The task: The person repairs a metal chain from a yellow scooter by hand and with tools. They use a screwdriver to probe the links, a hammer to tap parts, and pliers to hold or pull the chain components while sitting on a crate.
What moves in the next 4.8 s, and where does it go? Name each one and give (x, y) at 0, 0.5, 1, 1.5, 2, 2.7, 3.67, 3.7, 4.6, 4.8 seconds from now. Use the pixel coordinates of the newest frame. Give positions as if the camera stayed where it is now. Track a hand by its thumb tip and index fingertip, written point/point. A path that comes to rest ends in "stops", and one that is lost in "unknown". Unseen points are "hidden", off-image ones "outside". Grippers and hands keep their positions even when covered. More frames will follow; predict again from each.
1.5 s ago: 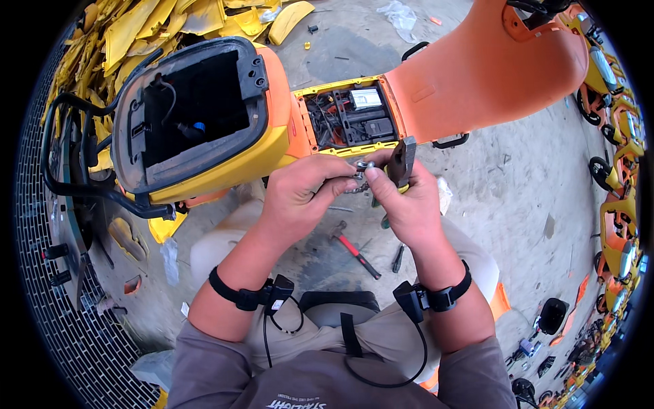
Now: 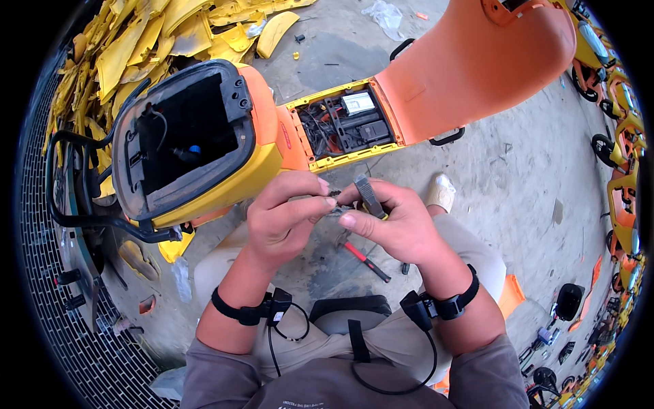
short silver metal chain loop: (337, 202) (344, 196) (346, 203) (340, 181) (328, 180) (333, 192) (326, 218) (326, 218) (325, 186) (319, 182)
green and yellow handled pliers: (373, 204) (381, 201) (382, 206) (371, 206) (394, 207) (377, 208) (376, 214) (375, 214) (387, 205) (393, 194)
left hand: (326, 208)/(332, 204) (328, 209)/(339, 207) (329, 207)/(334, 195) (330, 194)/(344, 175) (306, 173)/(326, 168) (313, 181)/(327, 170) (322, 215)/(342, 194) (322, 215)/(341, 193) (328, 188)/(333, 149) (323, 184)/(329, 145)
right hand: (342, 220)/(342, 203) (345, 221)/(347, 203) (345, 221)/(352, 199) (347, 202)/(351, 186) (384, 165)/(380, 168) (351, 188)/(353, 174) (351, 206)/(347, 195) (351, 206)/(346, 195) (375, 173)/(374, 167) (395, 169)/(389, 148)

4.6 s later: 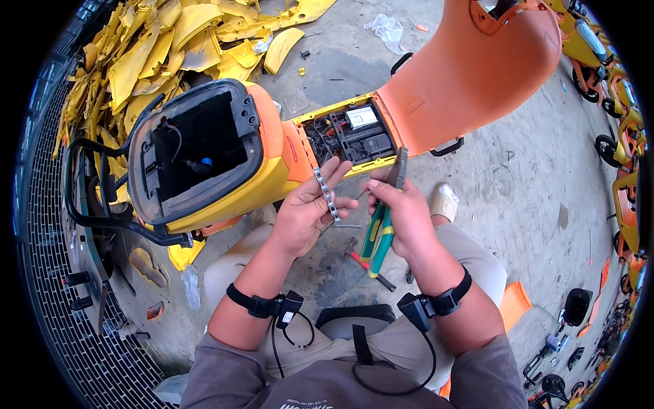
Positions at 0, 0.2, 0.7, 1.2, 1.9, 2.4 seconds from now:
short silver metal chain loop: (327, 195) (321, 192) (316, 184) (317, 182) (330, 184) (335, 187)
green and yellow handled pliers: (385, 213) (390, 202) (384, 196) (375, 195) (367, 194) (368, 198)
left hand: (330, 197)/(334, 161) (325, 193)/(330, 158) (307, 176)/(327, 161) (310, 174)/(324, 174) (321, 182)/(327, 174) (326, 183)/(334, 174)
right hand: (373, 183)/(372, 177) (390, 179)/(386, 159) (378, 202)/(367, 164) (361, 196)/(360, 173) (351, 196)/(351, 174) (358, 193)/(351, 176)

